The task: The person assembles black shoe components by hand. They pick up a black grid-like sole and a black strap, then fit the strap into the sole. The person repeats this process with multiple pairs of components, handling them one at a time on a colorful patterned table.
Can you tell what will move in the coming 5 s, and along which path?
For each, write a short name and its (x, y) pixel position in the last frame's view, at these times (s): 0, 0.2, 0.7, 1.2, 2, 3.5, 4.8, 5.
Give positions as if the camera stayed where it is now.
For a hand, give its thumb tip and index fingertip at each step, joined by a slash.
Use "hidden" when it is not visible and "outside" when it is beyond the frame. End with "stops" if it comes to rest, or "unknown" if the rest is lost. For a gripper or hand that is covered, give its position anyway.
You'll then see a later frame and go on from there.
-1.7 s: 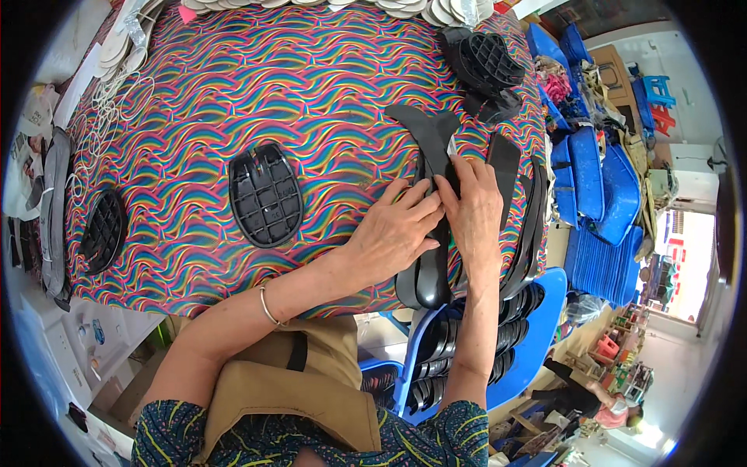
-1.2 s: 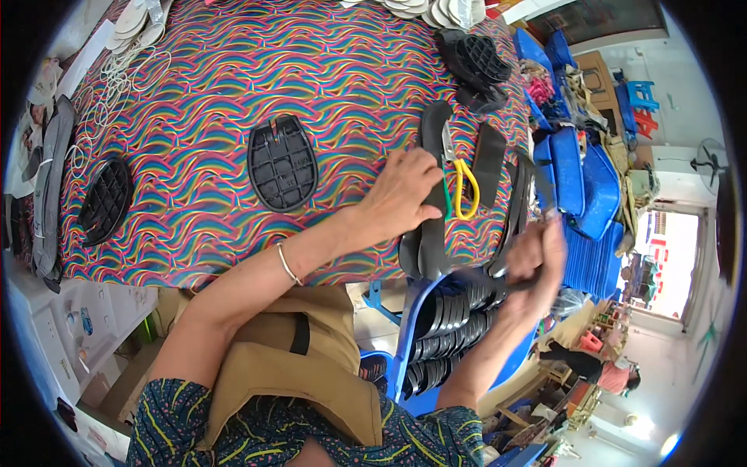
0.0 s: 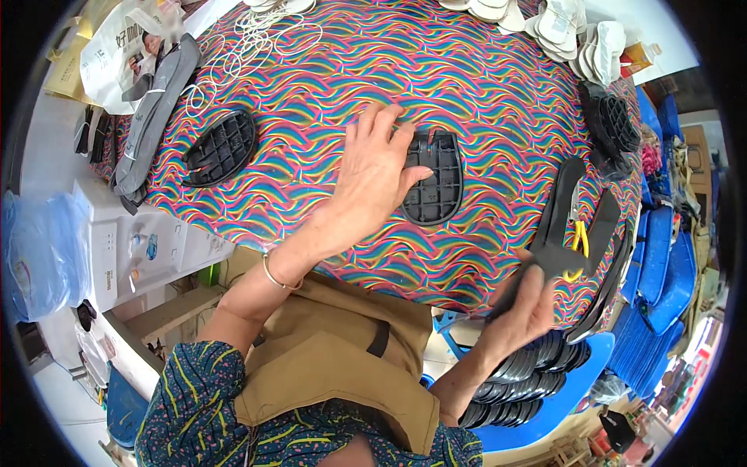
black grid-patterned heel sole: (431, 177) (432, 199) (434, 258) (437, 258) (449, 223) (465, 243) (398, 296) (402, 299)
black strap: (533, 271) (505, 257) (477, 274) (474, 276) (476, 271) (494, 264) (413, 296) (420, 299)
left hand: (417, 167)/(412, 122) (431, 196)/(423, 162) (450, 236)/(452, 223) (448, 232)/(454, 227) (457, 190)/(459, 176) (468, 215)/(466, 192) (374, 291)/(434, 255) (369, 286)/(449, 248)
right hand: (535, 270)/(523, 254) (509, 248)/(499, 239) (475, 256)/(483, 238) (475, 255)/(482, 233) (469, 277)/(468, 263) (481, 274)/(476, 264) (444, 332)/(447, 290) (463, 321)/(459, 304)

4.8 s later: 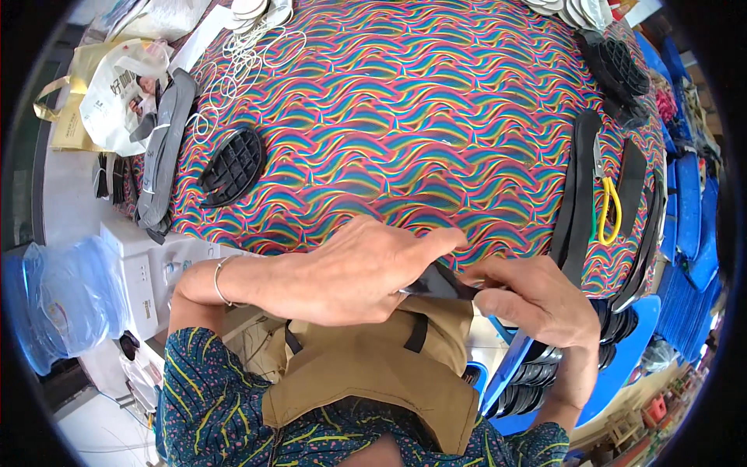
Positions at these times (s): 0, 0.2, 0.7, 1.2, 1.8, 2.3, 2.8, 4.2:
black grid-patterned heel sole: (423, 284) (424, 286) (426, 313) (424, 307) (449, 264) (523, 340) (519, 345) (505, 203)
black strap: (444, 283) (454, 283) (479, 287) (466, 281) (460, 222) (552, 341) (558, 345) (526, 159)
left hand: (398, 282)/(453, 236) (391, 277)/(466, 225) (431, 324)/(454, 262) (418, 291)/(419, 250) (451, 255)/(442, 185) (529, 369)/(551, 374) (535, 363)/(560, 375) (501, 176)/(517, 140)
right hand: (476, 316)/(474, 271) (492, 303)/(488, 284) (534, 274)/(547, 258) (525, 304)/(530, 288) (486, 281)/(487, 276) (515, 286)/(505, 275) (516, 275)/(507, 266) (503, 256)/(504, 228)

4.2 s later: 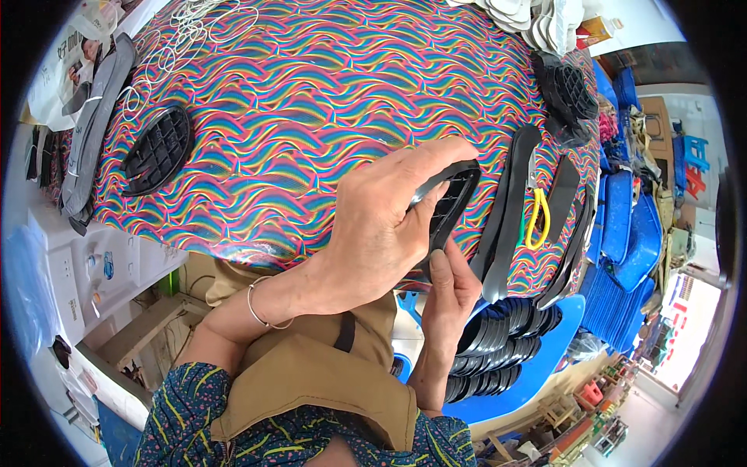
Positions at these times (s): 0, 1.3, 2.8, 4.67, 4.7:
black grid-patterned heel sole: (445, 210) (452, 235) (413, 238) (438, 242) (439, 242)
black strap: (467, 168) (488, 206) (429, 192) (466, 194) (466, 195)
left hand: (443, 184)/(466, 151) (449, 213)/(467, 188) (433, 216)/(442, 178) (427, 206)/(431, 184) (431, 203)/(436, 181)
right hand: (433, 258)/(434, 231) (437, 282)/(440, 254) (448, 227)/(449, 215) (498, 228)/(476, 204) (497, 228)/(476, 204)

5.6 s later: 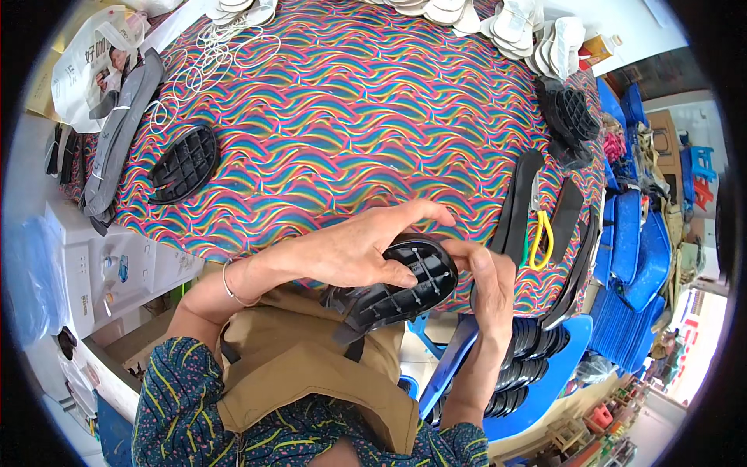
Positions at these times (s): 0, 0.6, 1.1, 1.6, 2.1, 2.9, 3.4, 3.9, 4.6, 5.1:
black grid-patterned heel sole: (399, 286) (391, 277) (404, 260) (406, 257) (418, 252) (426, 219) (435, 231) (426, 249) (405, 250) (400, 239)
black strap: (434, 242) (422, 232) (433, 210) (430, 207) (438, 202) (438, 173) (446, 213) (439, 252) (403, 250) (415, 235)
left hand: (419, 284)/(451, 217) (417, 270)/(449, 209) (423, 250)/(443, 188) (422, 249)/(442, 185) (434, 235)/(441, 173) (430, 213)/(428, 158) (428, 252)/(462, 177) (408, 254)/(444, 201) (414, 243)/(418, 187) (400, 244)/(412, 203)
right hand: (471, 249)/(444, 241) (443, 253)/(437, 234) (464, 243)/(449, 216) (457, 241)/(453, 208) (442, 218)/(457, 199) (431, 257)/(419, 251) (464, 227)/(470, 202) (450, 262)/(467, 237) (406, 268)/(410, 234) (410, 258)/(422, 223)

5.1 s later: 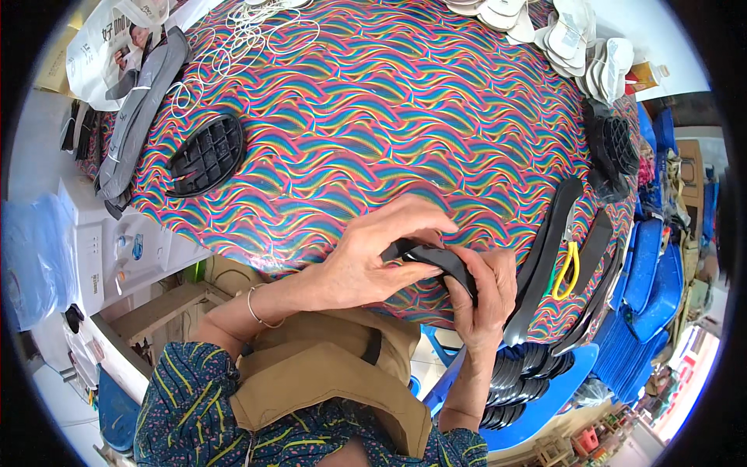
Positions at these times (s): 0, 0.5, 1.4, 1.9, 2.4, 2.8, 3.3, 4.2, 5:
black grid-patterned heel sole: (434, 264) (440, 270) (445, 268) (482, 273) (460, 254) (471, 251) (465, 255) (458, 240) (443, 249)
black strap: (449, 262) (456, 267) (461, 255) (476, 224) (469, 249) (480, 250) (473, 257) (465, 235) (448, 246)
left hand: (433, 270)/(453, 231) (432, 269)/(441, 242) (440, 257)/(433, 236) (456, 266)/(459, 202) (421, 250)/(466, 225) (434, 251)/(465, 238) (422, 247)/(461, 244) (446, 231)/(464, 227) (433, 252)/(455, 243)
right hand: (440, 281)/(458, 249) (440, 283)/(461, 252) (455, 269)/(473, 245) (518, 269)/(515, 248) (481, 260)/(479, 256) (465, 250)/(480, 250) (484, 267)/(490, 263) (477, 260)/(490, 250) (447, 268)/(462, 281)

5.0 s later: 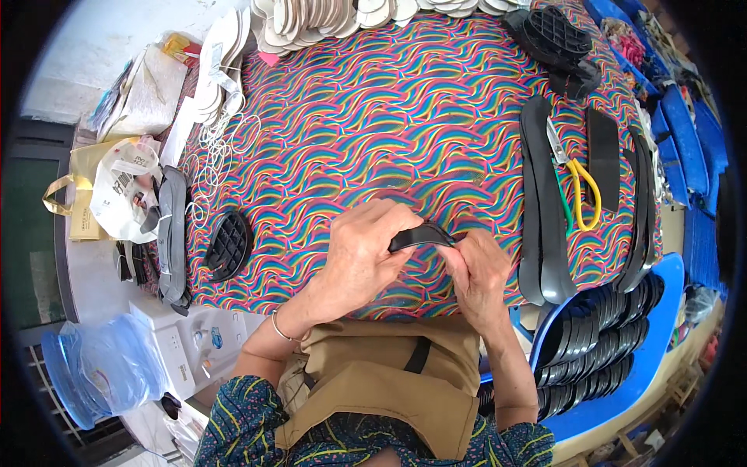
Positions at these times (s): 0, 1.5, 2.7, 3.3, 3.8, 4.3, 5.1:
black grid-patterned heel sole: (418, 238) (445, 225) (404, 256) (398, 275) (392, 268) (400, 225) (225, 238)
black strap: (423, 233) (445, 162) (398, 209) (417, 238) (392, 221) (365, 226) (246, 240)
left hand: (409, 245)/(415, 229) (384, 219)/(411, 223) (368, 231)/(381, 239) (394, 241)/(406, 251) (371, 240)/(393, 222) (351, 275)/(361, 182) (255, 252)/(222, 204)
right hand: (438, 254)/(458, 259) (500, 236)/(484, 204) (446, 230)/(435, 235) (422, 249)/(423, 250) (417, 231)/(418, 240) (468, 201)/(433, 188) (362, 255)/(354, 253)

